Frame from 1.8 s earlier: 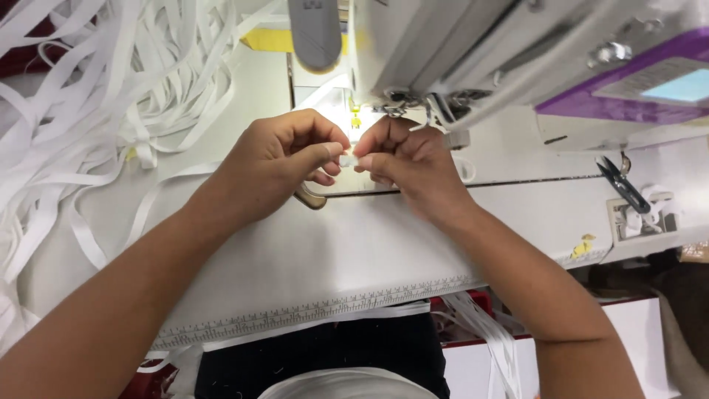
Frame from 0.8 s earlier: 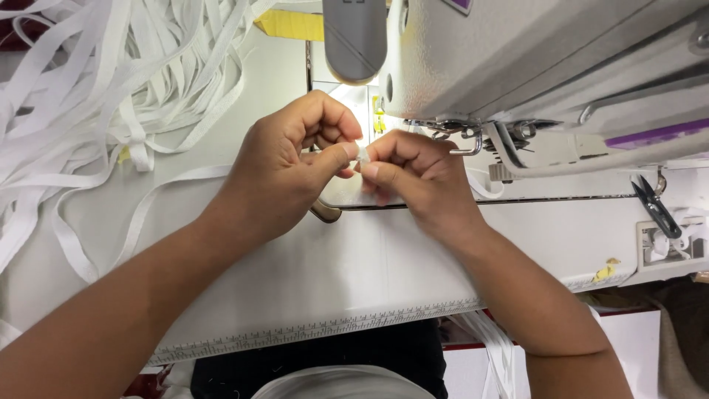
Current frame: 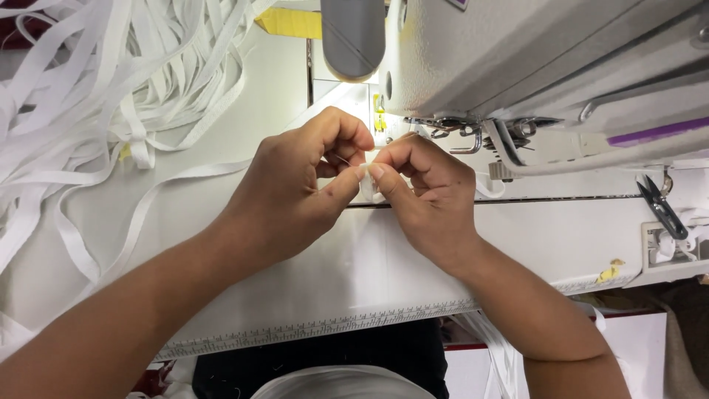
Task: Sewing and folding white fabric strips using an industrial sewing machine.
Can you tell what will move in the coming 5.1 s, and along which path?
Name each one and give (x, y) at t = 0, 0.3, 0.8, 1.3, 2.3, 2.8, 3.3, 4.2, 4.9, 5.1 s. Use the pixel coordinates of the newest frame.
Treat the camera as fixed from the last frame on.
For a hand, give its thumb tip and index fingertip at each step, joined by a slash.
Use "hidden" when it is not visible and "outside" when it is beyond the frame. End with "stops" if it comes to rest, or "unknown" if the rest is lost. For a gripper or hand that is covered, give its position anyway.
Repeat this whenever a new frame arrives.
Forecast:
white fabric strip: (369, 166) (373, 168) (376, 164) (377, 196) (358, 161) (367, 188) (353, 170) (335, 157) (342, 162) (344, 163)
black thread snips: (662, 207) (662, 207) (662, 207) (662, 207) (646, 191) (414, 201) (416, 160) (372, 158) stops
left hand: (363, 170)/(365, 160) (364, 168)/(369, 164) (377, 172)/(370, 158) (367, 193)/(374, 190) (347, 161)/(347, 177) (350, 182)/(342, 198) (355, 174)/(353, 186) (328, 155)/(325, 165) (333, 162)/(333, 168) (335, 163)/(337, 170)
right hand: (373, 165)/(379, 180) (377, 165)/(381, 180) (383, 155)/(382, 170) (389, 174)/(386, 184) (661, 207)/(656, 192) (384, 203)/(390, 181) (374, 162)/(384, 182) (369, 154)/(386, 148) (365, 162)/(381, 147) (369, 165)/(381, 147)

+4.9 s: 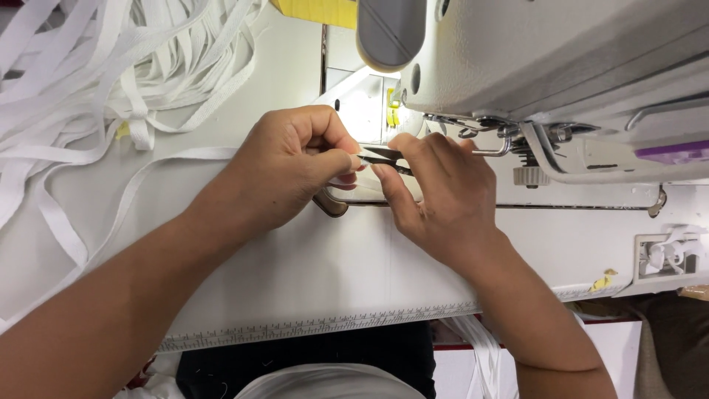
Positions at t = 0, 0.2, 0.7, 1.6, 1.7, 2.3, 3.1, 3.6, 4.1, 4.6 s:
white fabric strip: (359, 162) (361, 163) (377, 157) (355, 133) (360, 130) (363, 128) (368, 141) (368, 164) (365, 173) (366, 161)
black thread snips: (390, 160) (388, 160) (426, 160) (408, 202) (399, 191) (403, 183) (404, 182) (442, 166) (439, 171) (454, 161)
left hand: (350, 161)/(350, 167) (352, 162)/(354, 170) (373, 164)/(360, 173) (345, 133)/(346, 146) (349, 131)/(349, 145) (355, 131)/(353, 148) (358, 142)/(358, 157) (362, 161)/(350, 178) (351, 172)/(346, 184) (354, 162)/(349, 183)
right hand: (381, 163)/(398, 148) (386, 166)/(398, 149) (382, 156)/(388, 169) (392, 184)/(355, 207) (378, 176)/(346, 214) (386, 162)/(351, 206) (384, 164)/(368, 208) (375, 164)/(383, 179) (374, 169)/(379, 184) (390, 174)/(382, 185)

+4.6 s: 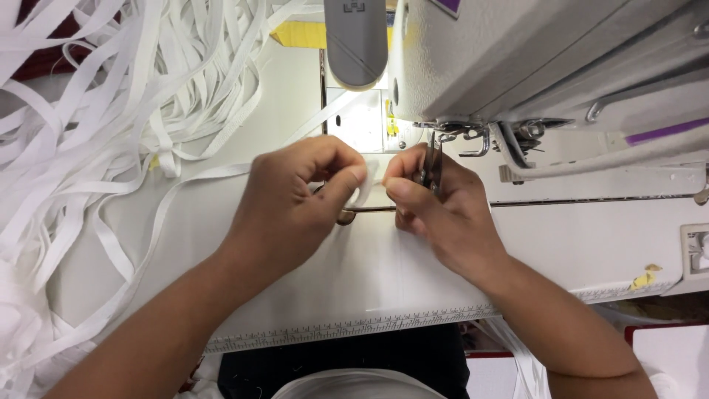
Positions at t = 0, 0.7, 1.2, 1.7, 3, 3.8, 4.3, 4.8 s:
white fabric strip: (370, 172) (370, 154) (369, 157) (380, 176) (374, 185) (378, 179) (375, 162) (390, 181)
black thread snips: (431, 168) (390, 208) (387, 206) (429, 173) (422, 175) (429, 164) (618, 180) (638, 191)
left hand: (359, 174)/(355, 193) (358, 160)/(358, 178) (355, 165)/(360, 181) (375, 179)/(362, 196) (368, 185)/(358, 202) (378, 181)/(365, 200) (370, 172)/(374, 172) (387, 170)/(374, 172)
right hand: (395, 183)/(389, 193) (389, 184)/(366, 224) (382, 183)/(370, 226) (388, 173)/(393, 188) (381, 181)/(387, 194) (385, 177)/(389, 189) (605, 194)/(620, 174) (423, 191)/(404, 171)

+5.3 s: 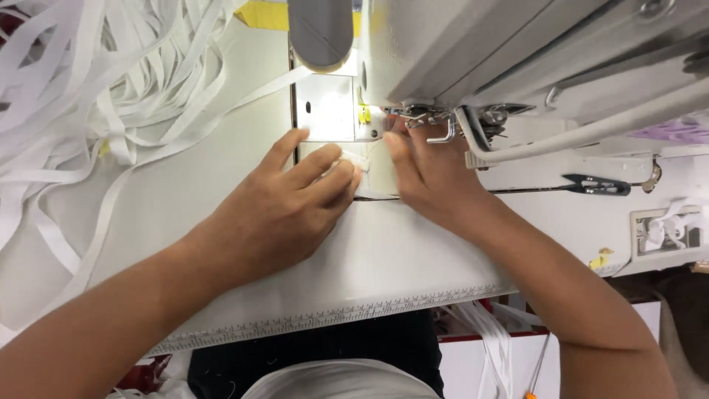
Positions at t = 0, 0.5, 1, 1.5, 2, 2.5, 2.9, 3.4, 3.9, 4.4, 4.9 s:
white fabric strip: (359, 164) (363, 162) (360, 141) (367, 124) (363, 127) (366, 134) (365, 137) (366, 138) (367, 138) (367, 137) (360, 151)
left hand: (340, 190)/(351, 175) (338, 195)/(357, 169) (350, 193)/(356, 135) (352, 192)/(358, 133) (352, 189)/(357, 132) (354, 188)/(362, 131) (348, 184)/(358, 135) (350, 184)/(360, 133) (349, 182)/(359, 132) (348, 173)/(362, 131) (343, 160)/(352, 133)
right hand: (392, 137)/(390, 126) (382, 118)/(388, 112) (430, 117)/(432, 109) (396, 153)/(380, 131) (389, 158)/(372, 134) (388, 167)/(389, 159) (391, 161)/(386, 152) (390, 164)/(383, 155) (392, 160)/(387, 138) (393, 157)/(389, 140) (395, 155)/(396, 145)

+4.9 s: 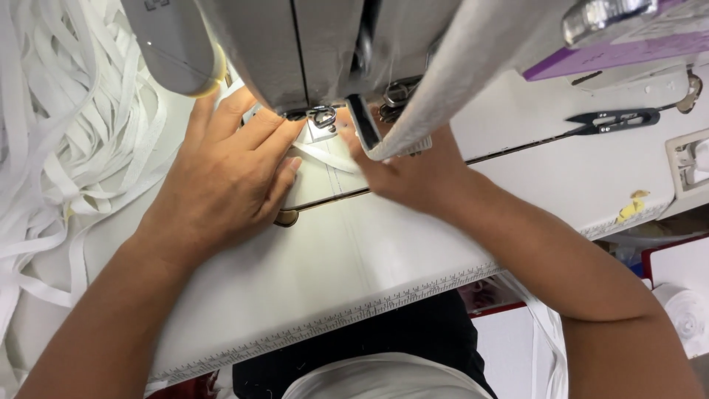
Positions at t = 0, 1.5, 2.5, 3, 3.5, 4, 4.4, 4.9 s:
white fabric strip: (310, 142) (301, 169) (281, 175) (275, 168) (280, 183) (284, 176) (277, 180) (267, 176)
left hand: (293, 156)/(297, 125) (287, 216)/(295, 178) (267, 171)/(263, 193) (271, 170)/(267, 187) (266, 187)/(276, 205) (256, 170)/(259, 191) (258, 166)/(263, 187) (256, 172)/(258, 173)
right hand: (350, 137)/(351, 125) (323, 165)/(317, 153) (284, 178)/(292, 185) (284, 162)/(295, 179) (289, 173)/(295, 189) (290, 168)/(294, 182) (283, 169)/(282, 175) (275, 181)/(275, 176)

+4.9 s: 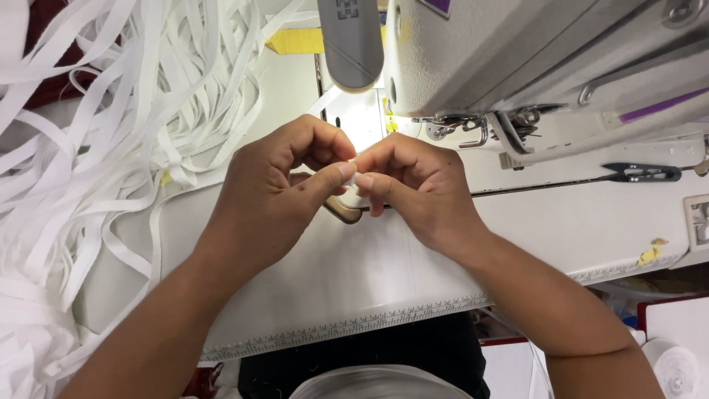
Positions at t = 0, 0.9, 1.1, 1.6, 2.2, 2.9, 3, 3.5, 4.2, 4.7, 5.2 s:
white fabric strip: (354, 172) (357, 166) (360, 167) (362, 172) (354, 157) (354, 151) (355, 154) (358, 159) (361, 163) (359, 173) (358, 177)
black thread snips: (641, 173) (641, 173) (641, 173) (641, 173) (644, 174) (413, 202) (398, 185) (390, 171) (416, 164) (390, 172) (404, 159)
left hand: (349, 166)/(351, 167) (351, 159)/(346, 173) (355, 169)/(355, 177) (357, 172)/(350, 188) (346, 155)/(346, 170) (346, 164)/(350, 162) (347, 164)/(351, 158) (356, 173)/(360, 164) (354, 171)/(358, 174) (349, 168)/(344, 181) (357, 178)/(354, 186)
right hand: (359, 178)/(356, 174) (367, 170)/(371, 173) (370, 168)/(373, 183) (373, 173)/(377, 182) (666, 191)/(665, 156) (403, 210)/(407, 194) (389, 195)/(400, 189) (389, 183)/(401, 181) (415, 179)/(410, 193) (358, 187)/(369, 195) (367, 178)/(371, 184)

